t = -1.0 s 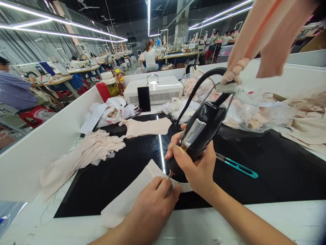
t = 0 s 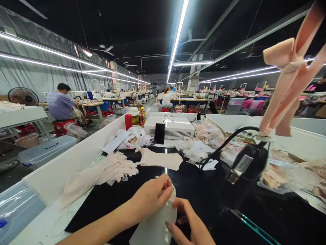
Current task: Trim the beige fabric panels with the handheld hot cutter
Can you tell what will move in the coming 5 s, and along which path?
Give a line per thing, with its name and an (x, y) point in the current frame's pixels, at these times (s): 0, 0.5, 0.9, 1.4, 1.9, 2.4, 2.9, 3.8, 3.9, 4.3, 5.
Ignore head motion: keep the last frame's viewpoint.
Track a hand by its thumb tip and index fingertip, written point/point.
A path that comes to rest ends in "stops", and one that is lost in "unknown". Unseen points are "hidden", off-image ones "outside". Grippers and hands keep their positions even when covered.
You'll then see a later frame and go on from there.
beige fabric panel: (159, 221) (156, 179) (160, 158) stops
beige fabric panel: hidden hidden hidden hidden hidden (109, 171) (122, 203) (132, 207) (133, 208) (162, 203) (155, 208)
left hand: (169, 189)/(170, 192) (146, 156)/(146, 154) (150, 145)/(148, 144) (150, 153)/(148, 151) (112, 161)/(110, 161) (105, 162)/(107, 166) (131, 173)/(127, 185) (143, 176)/(133, 189) (143, 175)/(134, 188) (165, 228)/(159, 216) (160, 235)/(159, 226)

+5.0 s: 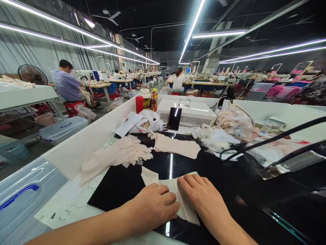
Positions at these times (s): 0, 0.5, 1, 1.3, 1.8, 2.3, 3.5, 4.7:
black handheld hot cutter: (295, 177) (295, 177) (295, 177) (295, 177) (295, 177) (311, 175) (277, 201) (273, 201)
beige fabric panel: (169, 191) (165, 192) (165, 193) (164, 195) (163, 192) (158, 186) stops
left hand: (176, 216)/(174, 208) (143, 180)/(140, 185) (140, 177)/(138, 181) (147, 178)/(140, 183) (140, 173)/(143, 174) (180, 210)/(182, 215) (196, 225)/(194, 228) (194, 218)/(195, 222)
right hand: (191, 184)/(181, 181) (194, 185)/(183, 184) (195, 186)/(183, 185) (194, 186)/(183, 185) (208, 198)/(190, 188) (259, 176)/(310, 161) (232, 203)/(245, 179) (233, 206)/(243, 180)

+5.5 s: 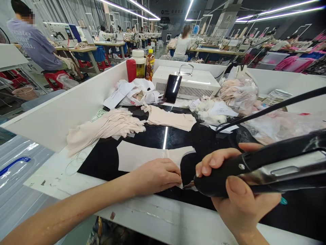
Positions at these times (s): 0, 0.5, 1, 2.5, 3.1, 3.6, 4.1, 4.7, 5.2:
black handheld hot cutter: (270, 167) (269, 167) (271, 167) (271, 165) (274, 165) (285, 136) (258, 136) (250, 129) (248, 128)
beige fabric panel: (151, 156) (151, 156) (151, 156) (151, 157) (151, 155) (147, 164) (137, 163) stops
left hand: (181, 185)/(181, 187) (181, 186)/(181, 187) (181, 186)/(180, 188) (181, 188)/(181, 190) (181, 185)/(181, 185) (172, 200)/(172, 200) (189, 171)/(186, 176) (190, 166)/(189, 171) (191, 164)/(189, 168)
right hand: (225, 173)/(243, 148) (224, 172)/(242, 148) (222, 170)/(239, 147) (220, 164)/(238, 147) (225, 164)/(244, 144) (232, 135)/(253, 131) (220, 136)/(240, 130) (218, 136)/(235, 136) (217, 136)/(237, 138)

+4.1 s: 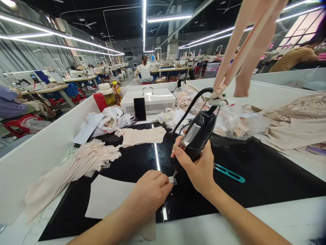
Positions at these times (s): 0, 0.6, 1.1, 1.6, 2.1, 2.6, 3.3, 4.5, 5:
black handheld hot cutter: (196, 138) (190, 135) (188, 134) (194, 132) (192, 133) (195, 133) (200, 138) (203, 141) (191, 139)
left hand: (169, 185)/(169, 191) (170, 179)/(171, 184) (169, 177)/(170, 181) (169, 178)/(169, 184) (170, 179)/(170, 183) (170, 180)/(170, 184) (171, 180)/(170, 184) (161, 185)/(165, 189) (162, 187)/(166, 190)
right hand: (172, 146)/(185, 136) (169, 148)/(182, 143) (169, 147)/(183, 144) (173, 145)/(186, 142) (170, 146)/(184, 143) (173, 146)/(185, 143) (176, 145)/(188, 142) (177, 148)/(188, 139) (169, 148)/(179, 136)

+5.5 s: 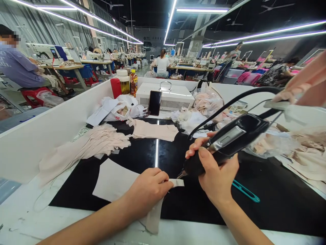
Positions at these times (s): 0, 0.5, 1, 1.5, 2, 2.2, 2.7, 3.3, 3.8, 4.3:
black handheld hot cutter: (228, 143) (226, 145) (228, 152) (224, 151) (233, 151) (234, 151) (251, 165) (257, 174) (260, 178) (262, 182)
beige fabric panel: (124, 182) (124, 183) (123, 183) (123, 183) (123, 183) (123, 183) (125, 183) (126, 182) (130, 184) (131, 186)
left hand: (167, 183)/(169, 189) (166, 184)/(167, 190) (166, 184)/(171, 187) (167, 184)/(171, 187) (167, 184)/(169, 189) (165, 185)/(167, 186) (154, 189)/(163, 191) (148, 195)/(158, 196) (169, 207)/(166, 193) (178, 230)/(175, 195)
right hand: (195, 146)/(207, 139) (196, 148)/(207, 139) (196, 155)/(207, 145) (195, 154)/(206, 145) (200, 153)/(211, 145) (200, 154)/(213, 146) (207, 167)/(222, 156) (206, 172)/(224, 162) (207, 175)/(225, 165) (208, 177)/(225, 167)

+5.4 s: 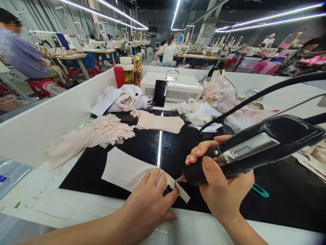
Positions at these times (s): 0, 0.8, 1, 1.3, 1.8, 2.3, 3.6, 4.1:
black handheld hot cutter: (250, 150) (243, 166) (240, 162) (238, 157) (236, 156) (234, 153) (234, 161) (232, 162)
beige fabric panel: (133, 172) (132, 170) (132, 170) (131, 169) (132, 169) (131, 168) (137, 165) (136, 166)
left hand: (175, 218)/(177, 185) (164, 227)/(172, 195) (165, 226)/(172, 195) (168, 229)/(171, 197) (168, 229)/(171, 199) (164, 227)/(170, 200) (149, 188)/(160, 186) (146, 189)/(159, 184)
right hand: (201, 153)/(215, 142) (195, 167)/(213, 152) (196, 163)/(213, 150) (196, 157)/(213, 145) (193, 157)/(211, 145) (190, 155)/(207, 145) (189, 163)/(205, 150) (187, 163)/(205, 150)

